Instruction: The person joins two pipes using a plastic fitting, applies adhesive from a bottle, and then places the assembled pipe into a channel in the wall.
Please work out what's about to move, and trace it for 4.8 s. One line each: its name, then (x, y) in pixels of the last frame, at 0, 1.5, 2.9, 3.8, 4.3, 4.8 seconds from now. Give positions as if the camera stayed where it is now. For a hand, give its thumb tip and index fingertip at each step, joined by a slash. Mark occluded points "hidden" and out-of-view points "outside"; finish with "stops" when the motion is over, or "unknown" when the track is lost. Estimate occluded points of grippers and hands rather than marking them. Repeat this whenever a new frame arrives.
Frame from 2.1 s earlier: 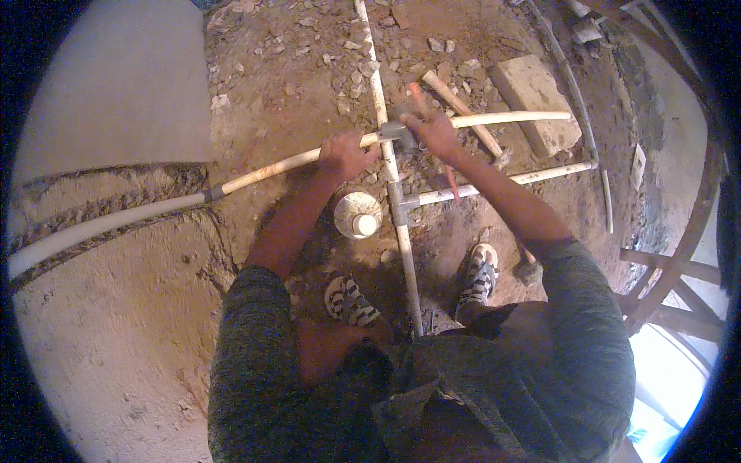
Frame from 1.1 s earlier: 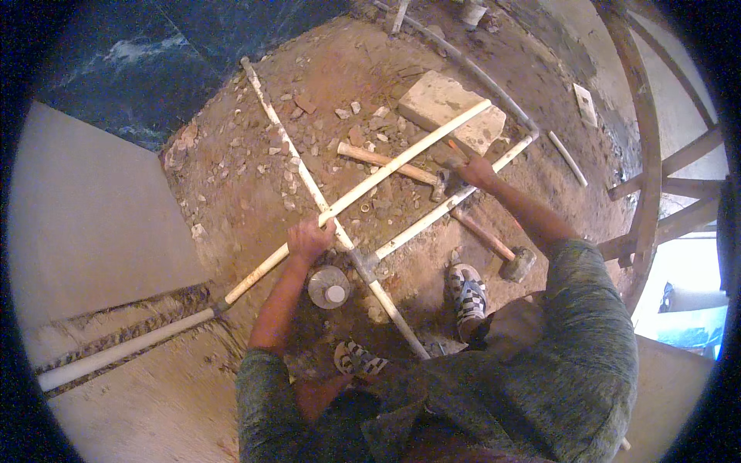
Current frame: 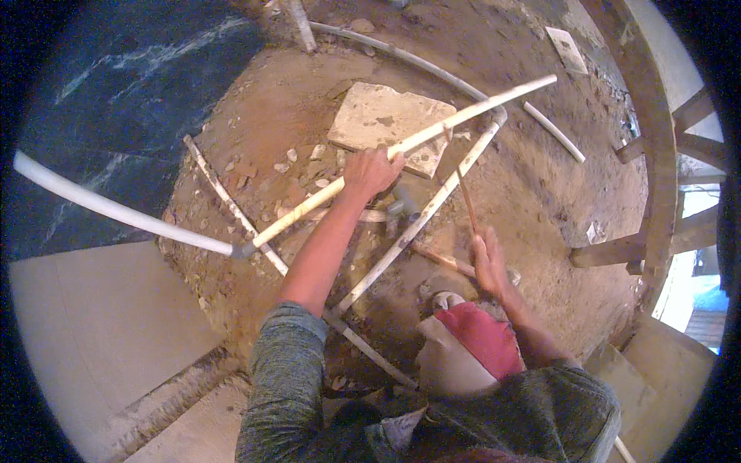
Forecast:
L-shaped white pipe with grey elbow: (281, 225) (326, 209) (327, 213) (322, 207) (340, 198) (358, 179)
orange hacksaw blade: (465, 194) (421, 127) (423, 122) (419, 126) (453, 121) (467, 121)
left hand: (400, 156)/(380, 159) (430, 144)/(413, 152) (434, 152)/(417, 152) (429, 150)/(414, 152) (450, 136)/(438, 130) (460, 124)/(450, 116)
right hand: (474, 238)/(472, 231) (444, 169)/(445, 161) (444, 165)/(441, 152) (447, 171)/(444, 158) (464, 143)/(465, 140) (471, 129)/(473, 124)

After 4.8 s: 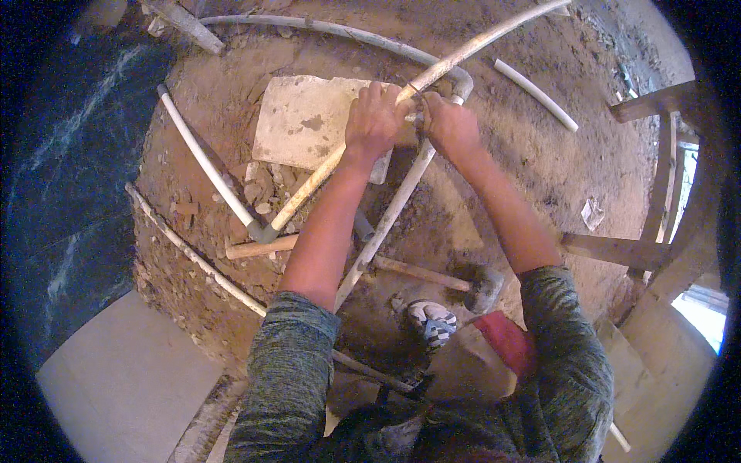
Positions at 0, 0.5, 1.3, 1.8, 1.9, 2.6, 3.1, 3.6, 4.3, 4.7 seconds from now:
orange hacksaw blade: (419, 96) (423, 93) (423, 102) (435, 108) (424, 95) (426, 99) (427, 100) (438, 112) (438, 116) (440, 121)
right hand: (426, 107)/(429, 99) (434, 117)/(434, 106) (441, 124)/(441, 113) (445, 131)/(446, 122) (438, 119)/(439, 110) (438, 124)/(442, 118) (439, 123)/(441, 117) (450, 142)/(452, 135) stops

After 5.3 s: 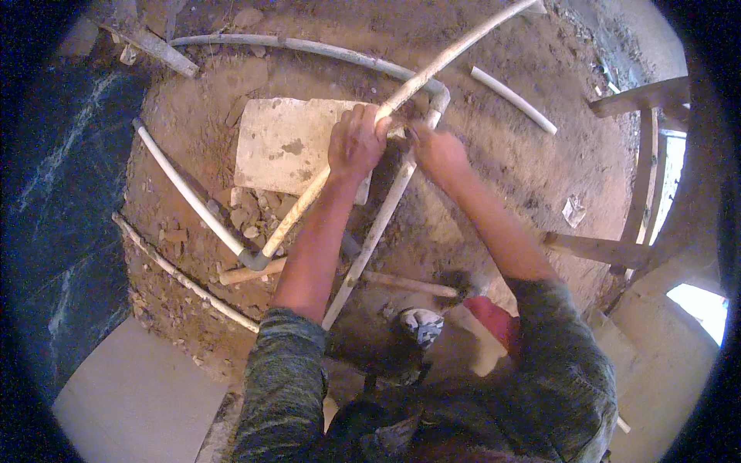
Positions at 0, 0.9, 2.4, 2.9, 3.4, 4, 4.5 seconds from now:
orange hacksaw blade: (402, 120) (417, 127) (417, 128) (401, 110) (410, 127) (399, 107) (400, 116)
right hand: (421, 146)/(421, 132) (428, 151)/(428, 139) (429, 145)/(428, 139) (414, 135)/(415, 125) (426, 150)/(427, 145) (415, 132)/(414, 122) (419, 140)/(418, 133)

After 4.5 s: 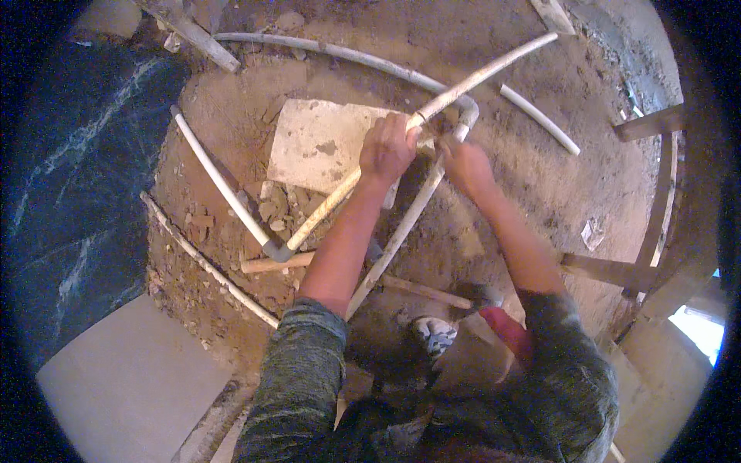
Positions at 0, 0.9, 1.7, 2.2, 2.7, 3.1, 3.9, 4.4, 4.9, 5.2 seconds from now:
L-shaped white pipe with grey elbow: (310, 222) (314, 220) (311, 224) (290, 260) (270, 299) (261, 325) (258, 316) (259, 294) stops
orange hacksaw blade: (432, 127) (454, 166) (460, 151) (414, 172) (323, 204) (272, 212) hidden hidden hidden hidden
left hand: (420, 130)/(408, 122) (421, 131)/(410, 121) (419, 127)/(404, 112) (354, 151)/(343, 120) (278, 211)/(256, 201) (235, 249)/(225, 244) (216, 310)/(212, 309) (182, 279)/(179, 264) (156, 262)/(173, 261) (170, 281)/(174, 260)
right hand: (448, 152)/(448, 145) (459, 174)/(460, 168) (482, 189)/(481, 175) (418, 191)/(403, 176) (306, 211)/(297, 195) (269, 224)/(263, 198) (232, 265)/(222, 230) (223, 278)/(218, 242) stops

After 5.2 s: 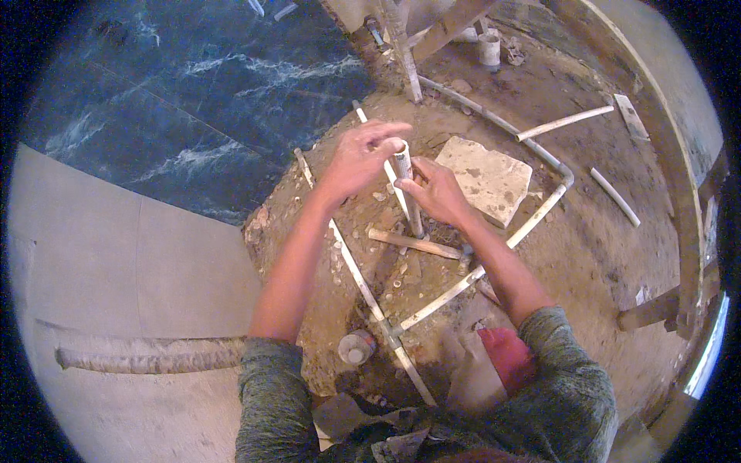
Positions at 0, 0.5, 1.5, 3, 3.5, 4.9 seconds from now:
left hand: (395, 141)/(399, 139) (391, 146)/(394, 145) (394, 170)/(393, 163) (403, 152)/(399, 146) (390, 131)/(394, 133) (361, 196)/(366, 206)
right hand: (397, 184)/(406, 168) (393, 190)/(400, 170) (400, 185)/(406, 167) (403, 181)/(410, 169) (397, 183)/(408, 174) (410, 170)/(413, 152)

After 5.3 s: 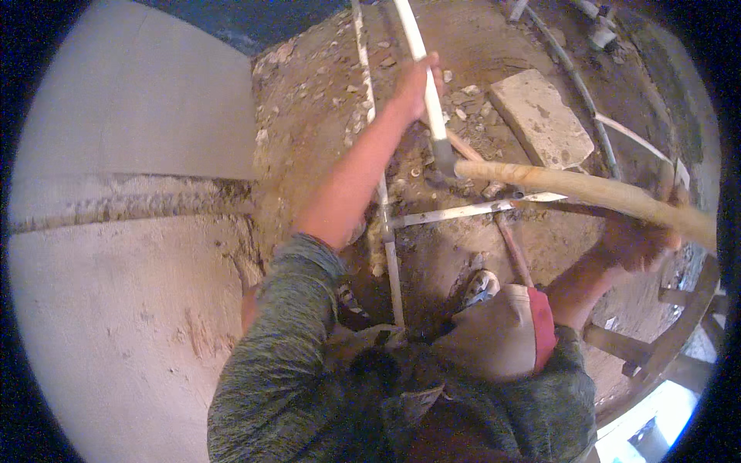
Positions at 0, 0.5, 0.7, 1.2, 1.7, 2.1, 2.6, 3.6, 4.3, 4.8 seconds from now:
L-shaped white pipe with grey elbow: (498, 172) (337, 153) (305, 158) (283, 187) (282, 189) (276, 191) (277, 190) (271, 199) (275, 195) (278, 188)
orange hacksaw blade: (510, 193) (489, 234) (467, 234) (439, 215) (429, 203) (422, 202) hidden hidden hidden (416, 140)
left hand: (435, 56)/(434, 64) (232, 67)/(230, 74) (207, 105)/(203, 109) (188, 164)/(176, 168) (186, 180)/(169, 190) (185, 182)/(153, 192) (188, 190)/(181, 182) (184, 203)/(184, 201) (183, 205)/(181, 199) (233, 192)/(225, 181)
right hand: (667, 228)/(668, 176) (547, 150)/(530, 142) (480, 141)/(470, 142) (394, 159)/(395, 161) (383, 160)/(384, 158) (371, 164)/(376, 157) (374, 170)/(378, 157) (367, 177)/(378, 168) (379, 170)/(382, 148) (420, 146)/(422, 137)

